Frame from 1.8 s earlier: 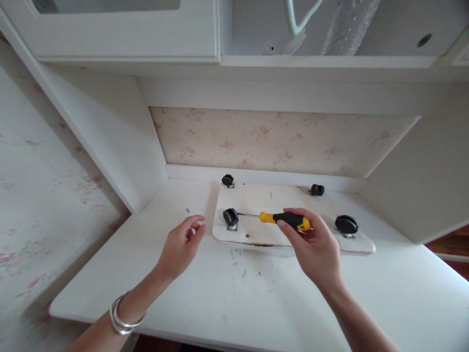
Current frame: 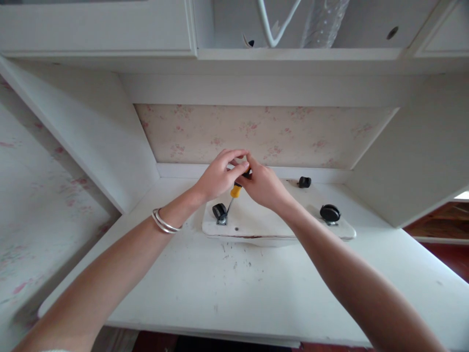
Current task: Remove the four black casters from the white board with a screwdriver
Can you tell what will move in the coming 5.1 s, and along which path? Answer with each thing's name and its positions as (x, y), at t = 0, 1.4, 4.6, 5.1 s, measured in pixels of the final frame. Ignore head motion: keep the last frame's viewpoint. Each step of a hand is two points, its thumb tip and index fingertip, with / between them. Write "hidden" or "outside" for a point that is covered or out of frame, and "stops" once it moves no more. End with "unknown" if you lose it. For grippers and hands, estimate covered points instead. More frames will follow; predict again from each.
left hand: (247, 164)/(251, 155) (244, 176)/(248, 160) (247, 162)/(246, 157) (252, 163)/(246, 165)
right hand: (238, 176)/(240, 156) (322, 270)/(323, 266) unknown

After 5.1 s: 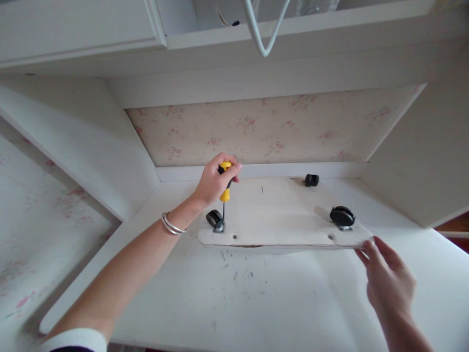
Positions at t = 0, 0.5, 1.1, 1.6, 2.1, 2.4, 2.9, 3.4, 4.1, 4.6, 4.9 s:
left hand: (242, 167)/(236, 169) (247, 166)/(239, 170) (245, 174)/(231, 171) (232, 163)/(239, 163) (235, 170)/(224, 162) (228, 164)/(235, 163) (236, 170)/(221, 164) (239, 175)/(239, 168) (236, 170)/(239, 163) (238, 171)/(228, 160) (232, 167)/(235, 160)

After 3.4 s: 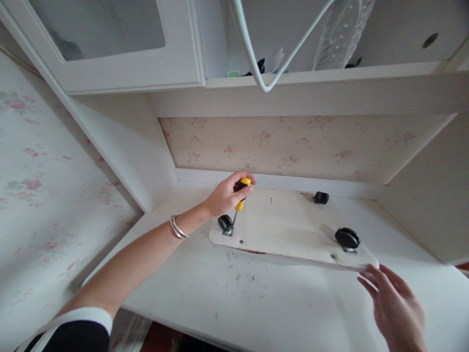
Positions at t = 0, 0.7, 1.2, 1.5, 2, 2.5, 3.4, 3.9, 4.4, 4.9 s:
yellow and black screwdriver: (240, 202) (241, 200) (236, 199) (240, 197) (240, 197) (240, 196) (242, 196) (236, 186) (227, 227) (216, 271)
small dark screw: hidden hidden hidden hidden hidden hidden hidden (244, 212) (225, 212) (206, 212)
left hand: (251, 190)/(252, 183) (249, 185)/(253, 178) (251, 186)/(243, 175) (246, 181)/(249, 176) (246, 182)/(253, 175) unknown
right hand: (367, 265)/(375, 265) (368, 265)/(374, 264) (368, 266)/(374, 264) (368, 265)/(375, 264) (367, 265)/(375, 263) (366, 264)/(375, 263) (367, 265)/(374, 263) (366, 265)/(374, 265) (278, 268)/(262, 274) (217, 269)/(213, 278)

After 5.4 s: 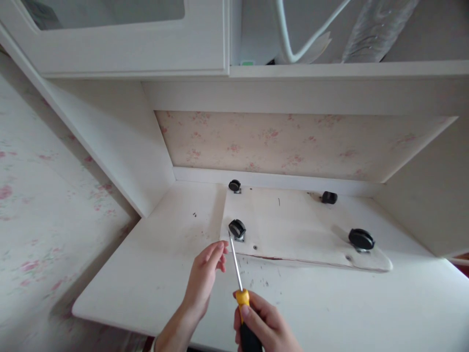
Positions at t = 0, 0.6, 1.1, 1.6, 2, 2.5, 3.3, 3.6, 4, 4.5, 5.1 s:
yellow and black screwdriver: (243, 301) (239, 304) (245, 306) (248, 309) (244, 300) (238, 269) (209, 206) (219, 206) (222, 206) (225, 206) (231, 208)
small dark screw: (229, 233) (225, 238) (199, 222) stops
left hand: (222, 243)/(228, 247) (227, 241)/(231, 245) (200, 222)/(201, 224) (198, 216)/(199, 218) (203, 249)/(205, 244) (229, 304)/(254, 303) (208, 184)/(204, 187) (222, 185)/(218, 189) (227, 185)/(221, 189) (234, 187)/(227, 189) (227, 189)/(235, 185)
right hand: (242, 303)/(237, 323) (239, 306)/(234, 325) (243, 308)/(240, 331) (248, 309)/(240, 337) (246, 297)/(235, 326) (242, 263)/(233, 271) (252, 288)/(247, 300) (247, 295)/(243, 309) (247, 292)/(245, 306) (249, 290)/(247, 306) (252, 290)/(250, 305)

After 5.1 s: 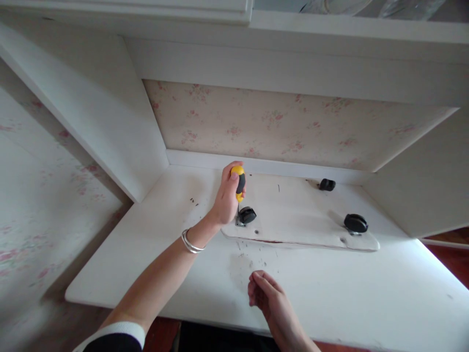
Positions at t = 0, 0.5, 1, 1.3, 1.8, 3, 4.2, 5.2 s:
yellow and black screwdriver: (239, 193) (241, 191) (244, 191) (243, 189) (245, 188) (247, 187) (238, 186) (240, 194)
left hand: (236, 173)/(243, 168) (255, 178)/(242, 169) (251, 173)/(249, 167) (261, 175)/(245, 166) (259, 172)/(248, 164) (253, 166)/(258, 161) (248, 170)/(247, 162) (251, 182)/(249, 173)
right hand: (255, 272)/(252, 285) (255, 272)/(253, 286) (266, 265)/(264, 275) (265, 265)/(264, 275) (264, 264)/(262, 274) (264, 264)/(262, 274) (261, 264)/(260, 274) (260, 265)/(258, 277)

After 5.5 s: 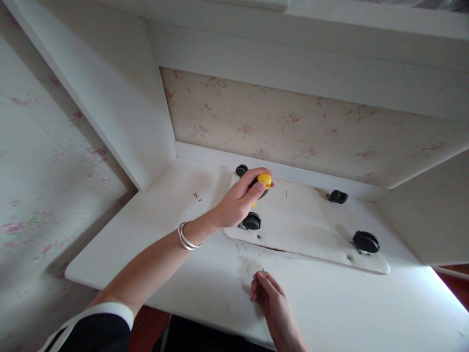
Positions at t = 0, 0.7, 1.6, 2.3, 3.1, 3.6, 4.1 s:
yellow and black screwdriver: (256, 198) (254, 199) (246, 193) (243, 194) (244, 195) (242, 192) (246, 194)
left hand: (263, 184)/(271, 178) (272, 195)/(273, 180) (245, 177)/(258, 170) (257, 191)/(260, 178) (256, 193)/(262, 179) (253, 188)/(263, 174) (262, 194)/(261, 172)
right hand: (259, 272)/(255, 282) (258, 272)/(255, 282) (296, 249)/(287, 258) (296, 250)/(288, 258) stops

